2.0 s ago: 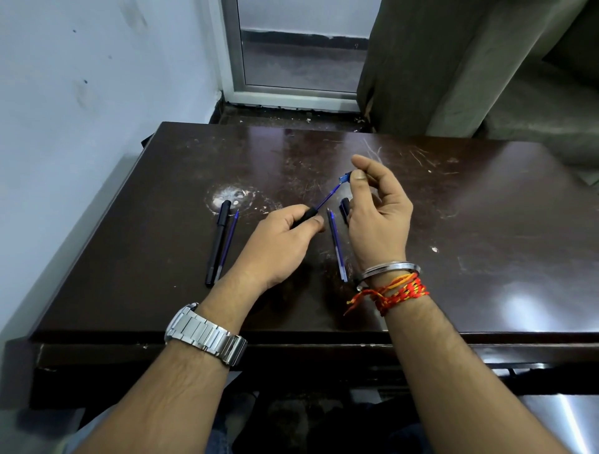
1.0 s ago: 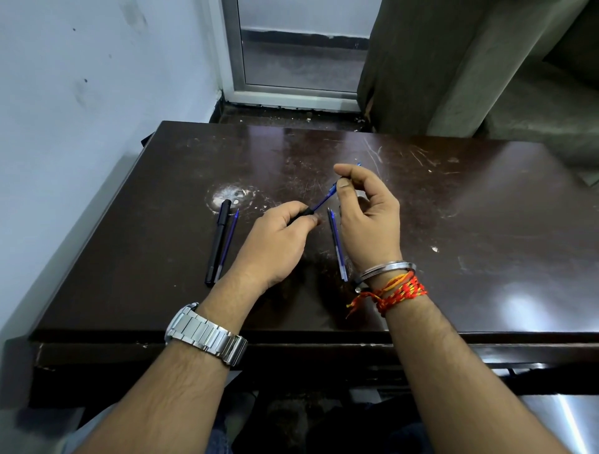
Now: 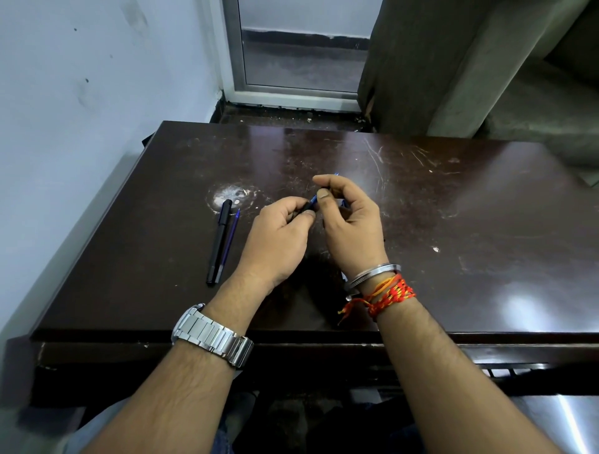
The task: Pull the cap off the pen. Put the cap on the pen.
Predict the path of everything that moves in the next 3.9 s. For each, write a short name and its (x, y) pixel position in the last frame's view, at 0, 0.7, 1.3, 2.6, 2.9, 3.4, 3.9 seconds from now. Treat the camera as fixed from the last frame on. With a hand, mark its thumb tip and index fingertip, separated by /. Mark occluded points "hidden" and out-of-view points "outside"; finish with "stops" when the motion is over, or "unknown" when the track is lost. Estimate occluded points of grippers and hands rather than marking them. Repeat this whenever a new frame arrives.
black pen barrel: (299, 212) (306, 204) (312, 202) (311, 201) (312, 202) (312, 204) (307, 215)
blue-tipped pen grip section: (317, 198) (323, 184) (331, 182) (329, 180) (331, 182) (332, 183) (338, 186)
left hand: (314, 210)/(329, 208) (312, 205)/(325, 228) (314, 203)/(329, 221) (313, 201)/(326, 217) (314, 201)/(329, 220) (315, 204)/(330, 219) (319, 206)/(331, 202)
right hand: (323, 192)/(314, 180) (315, 190)/(341, 181) (316, 186)/(334, 186) (317, 188)/(321, 186) (315, 188)/(319, 187) (319, 187)/(319, 187) (319, 184)/(328, 197)

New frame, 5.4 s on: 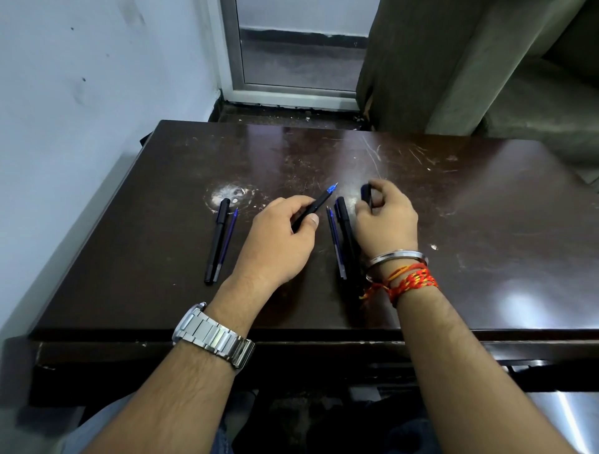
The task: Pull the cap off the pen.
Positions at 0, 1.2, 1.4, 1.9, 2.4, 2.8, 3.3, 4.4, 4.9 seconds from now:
black pen barrel: (307, 212) (304, 214) (279, 200) (222, 222) hidden hidden hidden (229, 250) (229, 250)
black pen cap: (366, 194) (322, 188) (293, 174) (225, 208) (233, 210) (240, 212) stops
black pen barrel: (351, 245) hidden hidden hidden (348, 262) (350, 262) (347, 219) (297, 224) (310, 225)
black pen cap: (342, 209) hidden hidden hidden (341, 206) (341, 207) (342, 195) (363, 167) (371, 207)
blue-tipped pen grip section: hidden hidden hidden hidden hidden hidden hidden (304, 208) (316, 207)
left hand: (314, 212)/(321, 203) (303, 218)/(308, 202) (282, 198)/(283, 195) (213, 235)/(199, 233) (254, 206)/(245, 200) (270, 232)/(269, 224) (248, 229)/(252, 216) (321, 212)/(314, 236) (321, 224)/(311, 218)
right hand: (363, 203)/(366, 183) (315, 188)/(318, 178) (301, 190)/(316, 169) (319, 198)/(324, 190) (344, 218)/(339, 227) (349, 222)/(347, 226) (344, 215)/(345, 224) (355, 169)/(346, 178) (351, 202)/(360, 220)

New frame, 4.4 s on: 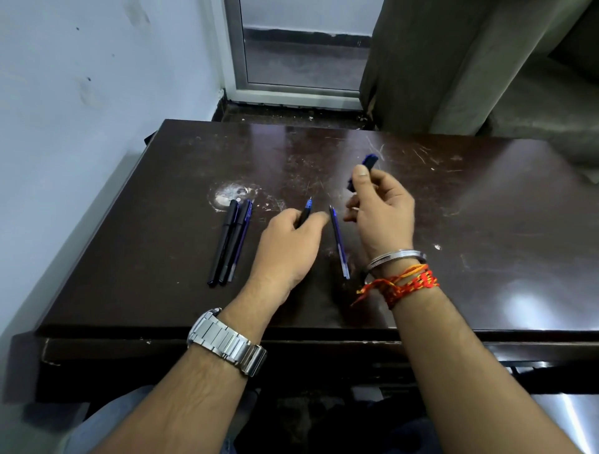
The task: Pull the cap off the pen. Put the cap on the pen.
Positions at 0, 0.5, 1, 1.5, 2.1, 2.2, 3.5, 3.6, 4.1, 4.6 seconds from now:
black pen barrel: (299, 223) (313, 225) (322, 221) (316, 221) stops
black pen cap: (366, 167) (374, 206) hidden hidden hidden hidden hidden hidden hidden hidden
blue-tipped pen grip section: (307, 208) (319, 206) (334, 192) (326, 191) (324, 187) (323, 188) (324, 191) (323, 189) (324, 190) (328, 190)
left hand: (324, 211)/(317, 235) (323, 223)/(314, 217) (331, 226)/(324, 225) (320, 223)/(320, 232) (319, 220)/(321, 224) (319, 220)/(323, 223) (320, 222)/(325, 228) (320, 220)/(324, 225) (321, 221)/(324, 224) (319, 226)/(323, 226)
right hand: (359, 169)/(349, 178) (354, 202)/(363, 220) (316, 192)/(327, 212) (310, 193)/(320, 200) (318, 192)/(321, 188) (322, 197)/(324, 186) (327, 200)/(333, 179) (326, 191)/(334, 178) (328, 204)/(333, 179) (324, 196)/(339, 182)

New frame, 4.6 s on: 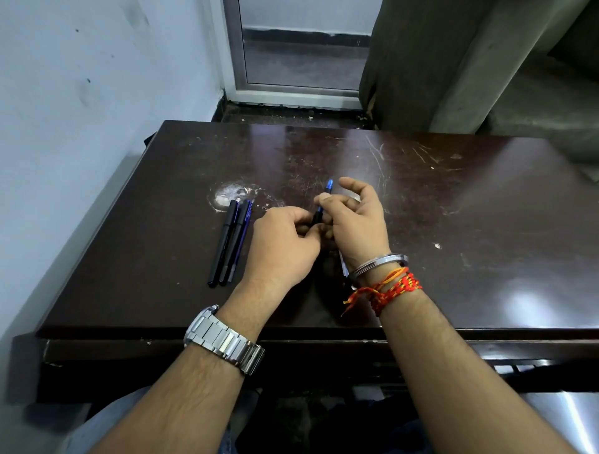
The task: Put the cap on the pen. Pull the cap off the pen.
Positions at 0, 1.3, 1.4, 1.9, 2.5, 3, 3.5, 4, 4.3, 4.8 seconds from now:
black pen barrel: (317, 218) (314, 225) (314, 225) (301, 227) (303, 231) (301, 232) hidden hidden hidden (289, 224)
blue ink refill: hidden (323, 201) (325, 198) (350, 197) (351, 216) (341, 234) (344, 240) stops
blue ink refill: (241, 241) (241, 241) (241, 241) (241, 241) (241, 241) (241, 241) (243, 208) (245, 217) (260, 224) (334, 194)
left hand: (319, 226)/(323, 225) (321, 231)/(331, 213) (319, 231)/(328, 209) (308, 221)/(317, 224) (327, 225)/(318, 232) (320, 233)/(315, 234) (254, 229)/(239, 227) (243, 230)/(233, 225) (251, 229)/(246, 235) (314, 227)/(302, 237)
right hand: (324, 196)/(338, 181) (328, 193)/(331, 213) (317, 202)/(320, 221) (364, 171)/(358, 183) (349, 213)/(349, 223) (336, 226)/(348, 231) (331, 214)/(337, 228) (325, 217)/(329, 230) (313, 215)/(319, 229) (348, 172)/(336, 192)

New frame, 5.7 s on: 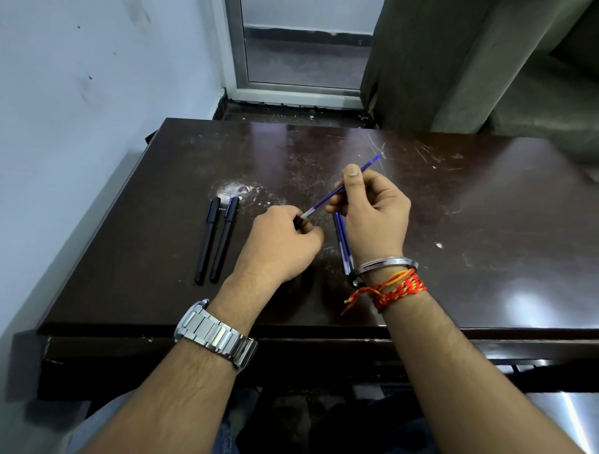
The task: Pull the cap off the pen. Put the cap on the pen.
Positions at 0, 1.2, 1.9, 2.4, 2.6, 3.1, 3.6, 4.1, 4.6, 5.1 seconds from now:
black pen barrel: (298, 223) (289, 214) (290, 216) (300, 220) (302, 220) (306, 225) (308, 225) (307, 226) (305, 225) (302, 222)
blue-tipped pen grip section: hidden hidden (383, 219) (366, 191) (354, 188) (351, 177) (342, 178) (343, 178) (346, 177) (314, 194)
blue ink refill: (341, 187) (297, 190) (299, 192) (312, 200) (314, 201) (320, 205) (322, 207) (321, 206) (320, 205) hidden
left hand: (318, 227)/(309, 236) (315, 217)/(305, 215) (314, 220)/(306, 218) (312, 206)/(307, 229) (314, 208)/(309, 229) (319, 210)/(317, 231) (321, 213)/(316, 236) (320, 213)/(313, 236) (318, 212)/(314, 235) (311, 218)/(305, 211)
right hand: (352, 167)/(339, 186) (375, 214)/(367, 213) (381, 220)/(381, 213) (362, 196)/(359, 172) (353, 196)/(346, 169) (348, 176)/(362, 161) (335, 182)/(348, 163) (336, 181)/(353, 162) (341, 179)/(359, 160) (308, 203)/(314, 186)

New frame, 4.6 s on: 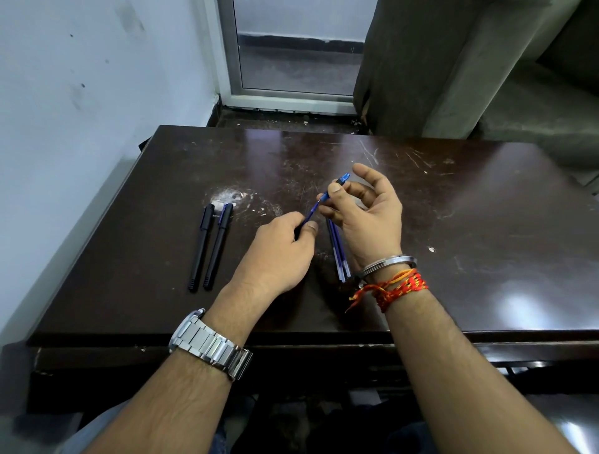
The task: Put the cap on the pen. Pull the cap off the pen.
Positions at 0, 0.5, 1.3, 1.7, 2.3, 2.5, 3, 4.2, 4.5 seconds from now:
blue-tipped pen grip section: (338, 183) (307, 200) (309, 202) (307, 201) (308, 200) (309, 202) stops
left hand: (311, 218)/(307, 241) (304, 224)/(298, 217) stops
right hand: (332, 185)/(351, 167) (301, 210)/(306, 192) (294, 208)/(311, 192) (294, 207)/(310, 191) (294, 205)/(311, 189) (292, 209)/(308, 190) stops

